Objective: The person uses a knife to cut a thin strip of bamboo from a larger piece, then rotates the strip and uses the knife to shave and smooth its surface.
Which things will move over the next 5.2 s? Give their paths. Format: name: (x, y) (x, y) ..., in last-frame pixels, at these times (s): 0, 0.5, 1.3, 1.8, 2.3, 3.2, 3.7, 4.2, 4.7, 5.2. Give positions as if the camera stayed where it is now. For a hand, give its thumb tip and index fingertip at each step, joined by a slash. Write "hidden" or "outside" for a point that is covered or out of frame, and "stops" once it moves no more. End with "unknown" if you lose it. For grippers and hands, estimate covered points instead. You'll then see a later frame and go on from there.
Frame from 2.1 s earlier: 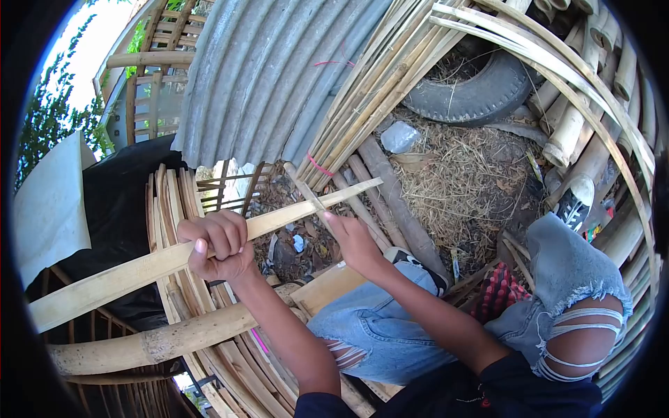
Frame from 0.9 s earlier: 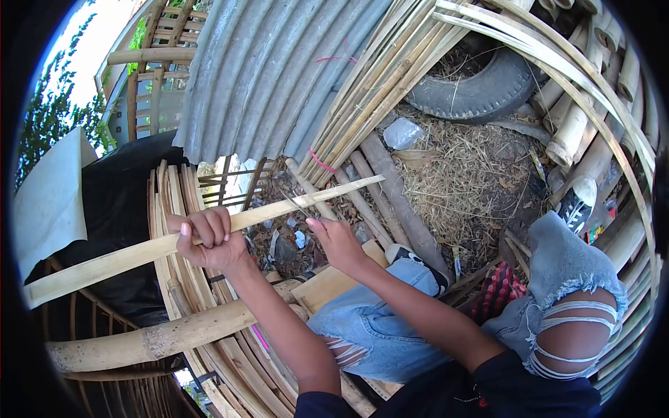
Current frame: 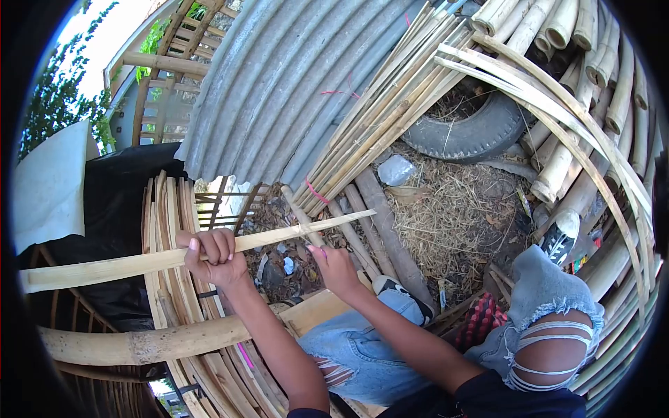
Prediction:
long flat bamboo strip: (245, 242) (242, 240) (188, 245) (186, 247) (179, 244) (189, 260) (193, 266) (181, 262) (250, 244) (248, 240)
pink-handled knife: (313, 241) (295, 244) (325, 239) (302, 247) (319, 237) (354, 229) (319, 249) (322, 241) (296, 252) (314, 236)
left hand: (193, 239)/(197, 253) (192, 230)/(196, 245) (210, 221)/(214, 238) (205, 226)/(208, 243) (200, 224)/(205, 238) (215, 239)/(220, 248) (219, 251)/(220, 262) (205, 249)/(208, 260) (205, 245)/(207, 258) (200, 236)/(203, 251)
right hand: (308, 249)/(314, 259) (302, 255)/(311, 263) (326, 247)/(329, 251) (304, 255)/(310, 259) (324, 246)/(330, 254) (351, 241)/(356, 250) (321, 259)/(330, 268) (322, 250)/(329, 257) (298, 262)/(307, 266) (319, 246)/(328, 252)

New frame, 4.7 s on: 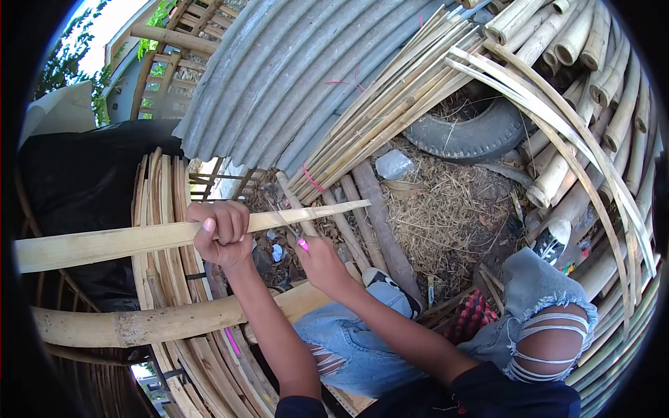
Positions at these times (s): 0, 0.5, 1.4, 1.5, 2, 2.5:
pink-handled knife: (295, 235) (313, 221) (330, 216) (329, 214) (330, 222) (367, 211)
right hand: (297, 246)/(305, 251) (318, 231)/(325, 238) (332, 235)/(333, 244) (329, 233)/(332, 245) (348, 236)/(332, 248) (431, 227)/(377, 237)

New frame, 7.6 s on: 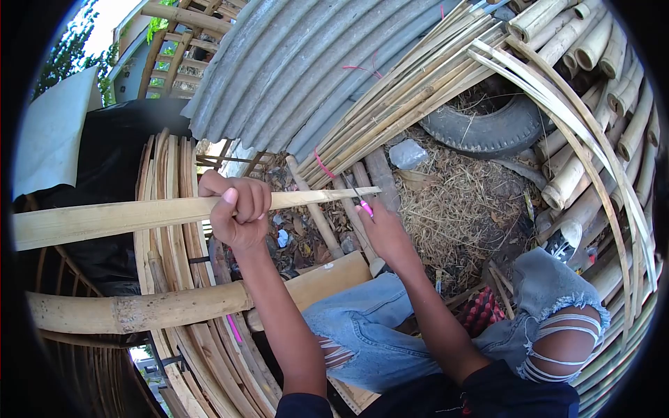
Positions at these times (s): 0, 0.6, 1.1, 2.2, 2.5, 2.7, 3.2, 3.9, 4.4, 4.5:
long flat bamboo strip: (278, 200) (282, 200) (217, 203) (294, 203) (301, 200) (282, 198) (267, 205) (272, 205) (291, 205) (260, 185)
pink-handled knife: (360, 198) (337, 206) (336, 207) (341, 211) (332, 215) (329, 209) (289, 225) (295, 214) (352, 214) (349, 202)
left hand: (231, 189)/(226, 202) (218, 198)/(228, 204) (155, 251)/(209, 160) (217, 217)/(236, 213) (227, 218)/(241, 214) (202, 212)/(224, 209) (188, 211)/(210, 214) (195, 209)/(215, 213) (239, 193)/(248, 203) (282, 176)/(280, 192)
right hand: (360, 208)/(369, 216) (339, 216)/(346, 221) (341, 218)/(346, 224) (345, 228)/(351, 233) (342, 223)/(342, 230) (328, 220)/(331, 226) (307, 234)/(317, 238) (305, 234)/(316, 238) (348, 226)/(353, 228) (349, 220)/(355, 225)

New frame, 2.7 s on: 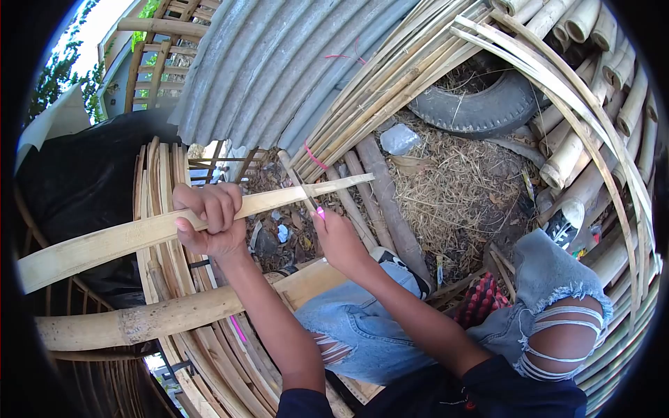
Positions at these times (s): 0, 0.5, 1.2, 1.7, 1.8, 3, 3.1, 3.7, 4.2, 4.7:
long flat bamboo strip: (253, 203) (243, 209) (247, 209) (264, 208) (234, 191) (253, 213) (257, 212) (199, 224) (253, 215) (249, 216)
pink-handled knife: (315, 205) (274, 225) (278, 214) (341, 207) (335, 195) (301, 216) (303, 217) (308, 217) (301, 218) (306, 215)
left hand: (174, 226)/(200, 219) (166, 224)/(190, 224) (170, 223)/(194, 222) (210, 202)/(223, 210) (254, 180)/(255, 195) (191, 215)/(200, 227) (196, 210)/(205, 222) (210, 201)/(217, 220) (191, 204)/(203, 225) (185, 214)/(194, 229)
right hand: (314, 216)/(319, 221) (293, 232)/(304, 235) (290, 233)/(303, 235) (337, 219)/(343, 221) (336, 214)/(343, 218) (308, 231)/(320, 242) (308, 228)/(320, 239) (310, 229)/(321, 240) (306, 231)/(318, 244) (310, 226)/(322, 236)

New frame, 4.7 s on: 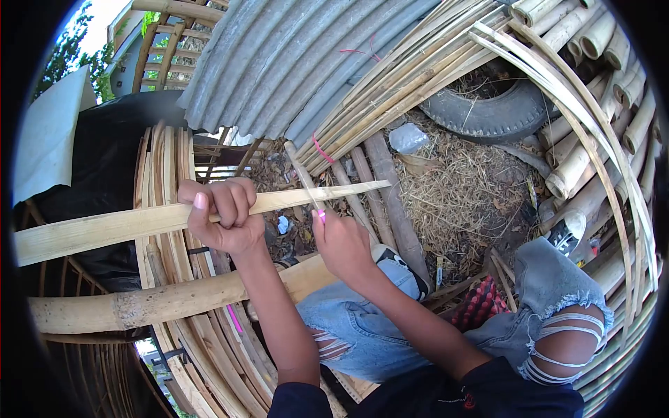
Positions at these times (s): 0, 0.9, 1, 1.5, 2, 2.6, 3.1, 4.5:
long flat bamboo strip: (264, 202) (286, 196) (280, 198) (265, 204) (265, 206) (288, 202) (304, 202) (238, 203)
pink-handled knife: (317, 206) (339, 201) (338, 201) (320, 212) (306, 210) (362, 202) (382, 213) (355, 196)
left hand: (196, 195)/(204, 212) (225, 193)/(228, 206) (217, 201)/(220, 213) (195, 197)/(206, 216) (203, 210)/(207, 224) (233, 221)/(225, 231) (246, 217)/(237, 228) (185, 206)/(190, 217)
right hand: (320, 217)/(331, 228) (342, 216)/(347, 225) (341, 217)/(346, 227) (323, 226)/(332, 237) (318, 228)/(327, 237) (357, 213)/(361, 224) (381, 223)/(386, 227) (359, 204)/(364, 214)

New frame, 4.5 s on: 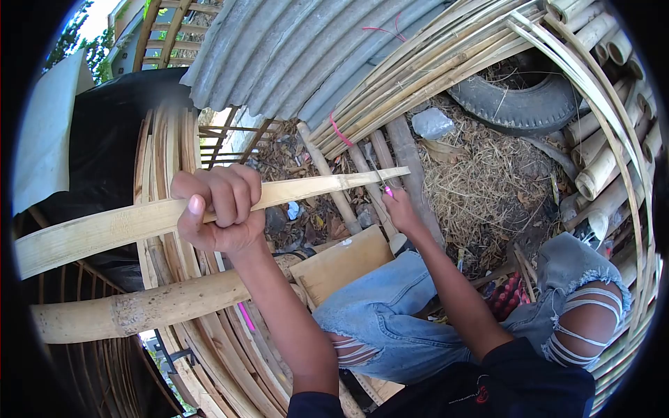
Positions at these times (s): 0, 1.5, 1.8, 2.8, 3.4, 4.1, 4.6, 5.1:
long flat bamboo strip: (270, 193) (272, 187) (280, 188) (264, 180) (246, 178) (237, 181) (249, 184) (264, 178)
pink-handled knife: (383, 183) (361, 185) (406, 192) (432, 203) (376, 172) (413, 183) stops
left hand: (195, 198)/(201, 213) (190, 191)/(198, 207) (198, 194)/(204, 210) (189, 144)/(201, 171) (178, 140)/(192, 169) (166, 160)/(185, 184) (173, 179)/(187, 196) (186, 181)/(196, 196)
right hand: (387, 192)/(391, 202) (371, 197)/(374, 205) (400, 205)/(402, 212) (424, 209)/(423, 219) (383, 179)/(379, 190) (410, 179)/(413, 194) (410, 183)/(414, 203) (412, 185)/(413, 202)

